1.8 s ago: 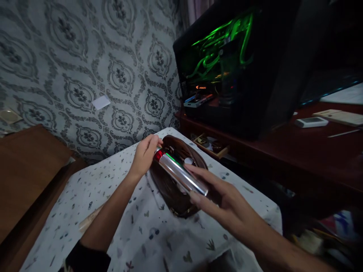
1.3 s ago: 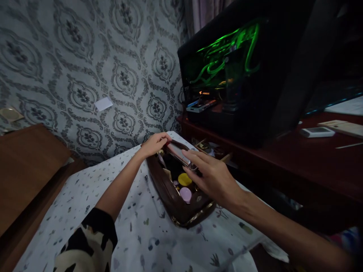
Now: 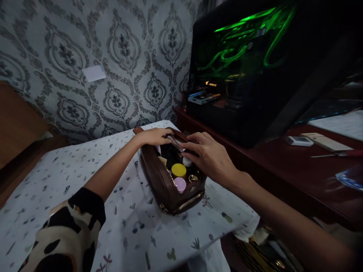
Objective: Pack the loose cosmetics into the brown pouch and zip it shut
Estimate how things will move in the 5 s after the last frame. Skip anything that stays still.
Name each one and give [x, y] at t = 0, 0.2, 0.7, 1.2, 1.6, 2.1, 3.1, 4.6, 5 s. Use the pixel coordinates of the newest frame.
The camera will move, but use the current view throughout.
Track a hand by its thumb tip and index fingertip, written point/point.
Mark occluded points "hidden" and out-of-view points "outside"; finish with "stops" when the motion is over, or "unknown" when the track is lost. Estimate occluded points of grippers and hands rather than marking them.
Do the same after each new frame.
left hand: [170, 142]/[175, 136] [169, 146]/[175, 138] [173, 145]/[179, 140] [174, 144]/[175, 141] [176, 142]/[176, 143] [169, 142]/[172, 141] [167, 145]/[176, 143] [159, 135]/[164, 134] [162, 137]/[169, 135]
right hand: [183, 151]/[179, 146] [185, 151]/[181, 145] [185, 151]/[182, 144] [185, 166]/[186, 166] [188, 166]/[189, 162] [191, 167]/[186, 155] [184, 159]/[183, 139] stops

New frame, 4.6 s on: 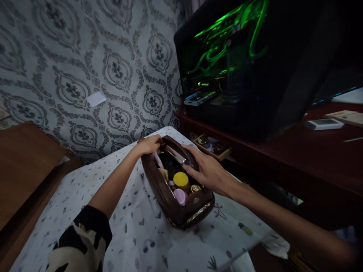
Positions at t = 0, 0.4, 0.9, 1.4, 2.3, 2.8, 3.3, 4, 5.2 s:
beige cosmetic tube: hidden hidden hidden hidden [111, 207] [111, 207] [111, 207] [98, 211] [93, 238]
left hand: [158, 146]/[164, 143] [161, 147]/[168, 144] [159, 147]/[167, 144] [158, 147]/[166, 145] [162, 147]/[156, 155] [160, 148]/[156, 156] [163, 150]/[156, 157] [105, 197]/[106, 194] [114, 221]/[111, 216]
right hand: [184, 164]/[179, 146] [184, 165]/[179, 147] [183, 164]/[179, 146] [183, 164]/[179, 146] [184, 162]/[177, 148] [184, 163]/[177, 150] [186, 164]/[179, 152] [178, 214]/[162, 209] [104, 238]/[111, 219]

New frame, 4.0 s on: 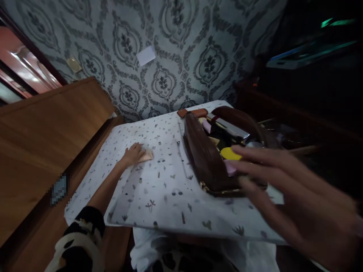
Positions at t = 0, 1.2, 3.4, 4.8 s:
beige cosmetic tube: [142, 156] [142, 170] [152, 166] [268, 119]
left hand: [146, 150]/[145, 148] [154, 166]/[151, 163] [143, 146]/[147, 145] [208, 109]/[212, 110]
right hand: [239, 178]/[227, 165] [148, 173]/[150, 165] [151, 179]/[157, 178] [252, 143]/[241, 131]

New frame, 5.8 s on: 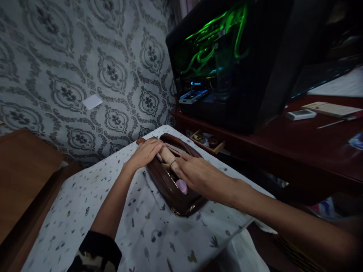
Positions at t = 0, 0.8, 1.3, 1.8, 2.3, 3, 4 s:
beige cosmetic tube: [171, 159] [180, 163] [178, 167] [170, 160] [172, 161] [174, 159] [174, 163]
left hand: [161, 145]/[166, 147] [180, 149]/[180, 148] [178, 150]/[175, 152] [142, 136]/[147, 142] [154, 154]/[157, 154] [154, 148]/[161, 157] [149, 146]/[152, 141]
right hand: [180, 173]/[179, 174] [185, 154]/[179, 142] [180, 152]/[176, 142] [176, 154]/[170, 141] [174, 154]/[170, 140] [172, 159]/[170, 140] [170, 158]/[162, 150]

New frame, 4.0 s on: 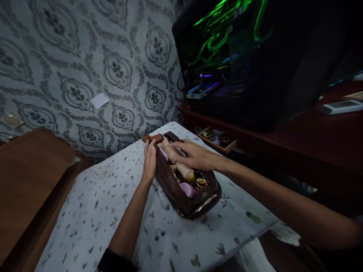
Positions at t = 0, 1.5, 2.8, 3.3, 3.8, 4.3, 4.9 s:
beige cosmetic tube: [179, 162] [184, 168] [184, 167] [185, 169] [183, 168] stops
left hand: [152, 145]/[156, 139] [151, 148]/[153, 142] [159, 150]/[164, 153] [162, 151]/[166, 156] [161, 148]/[165, 146] [148, 147]/[150, 141] [158, 146]/[157, 141]
right hand: [174, 158]/[167, 148] [165, 150]/[167, 157] [168, 160]/[173, 160] [168, 157]/[173, 160] [164, 152]/[163, 153] [163, 154]/[161, 155] [165, 152]/[157, 142]

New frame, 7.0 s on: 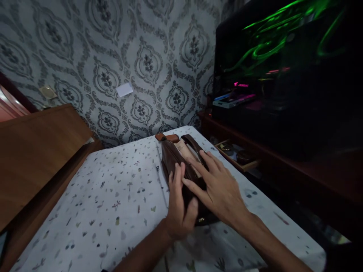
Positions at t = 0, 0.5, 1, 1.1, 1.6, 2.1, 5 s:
left hand: [196, 198]/[181, 169] [168, 153]/[165, 144] [169, 133]/[170, 136] [170, 132]/[171, 134] [175, 130]/[174, 127] [177, 133]/[176, 123] unknown
right hand: [183, 177]/[186, 158] [187, 174]/[184, 156] [180, 174]/[178, 155] stops

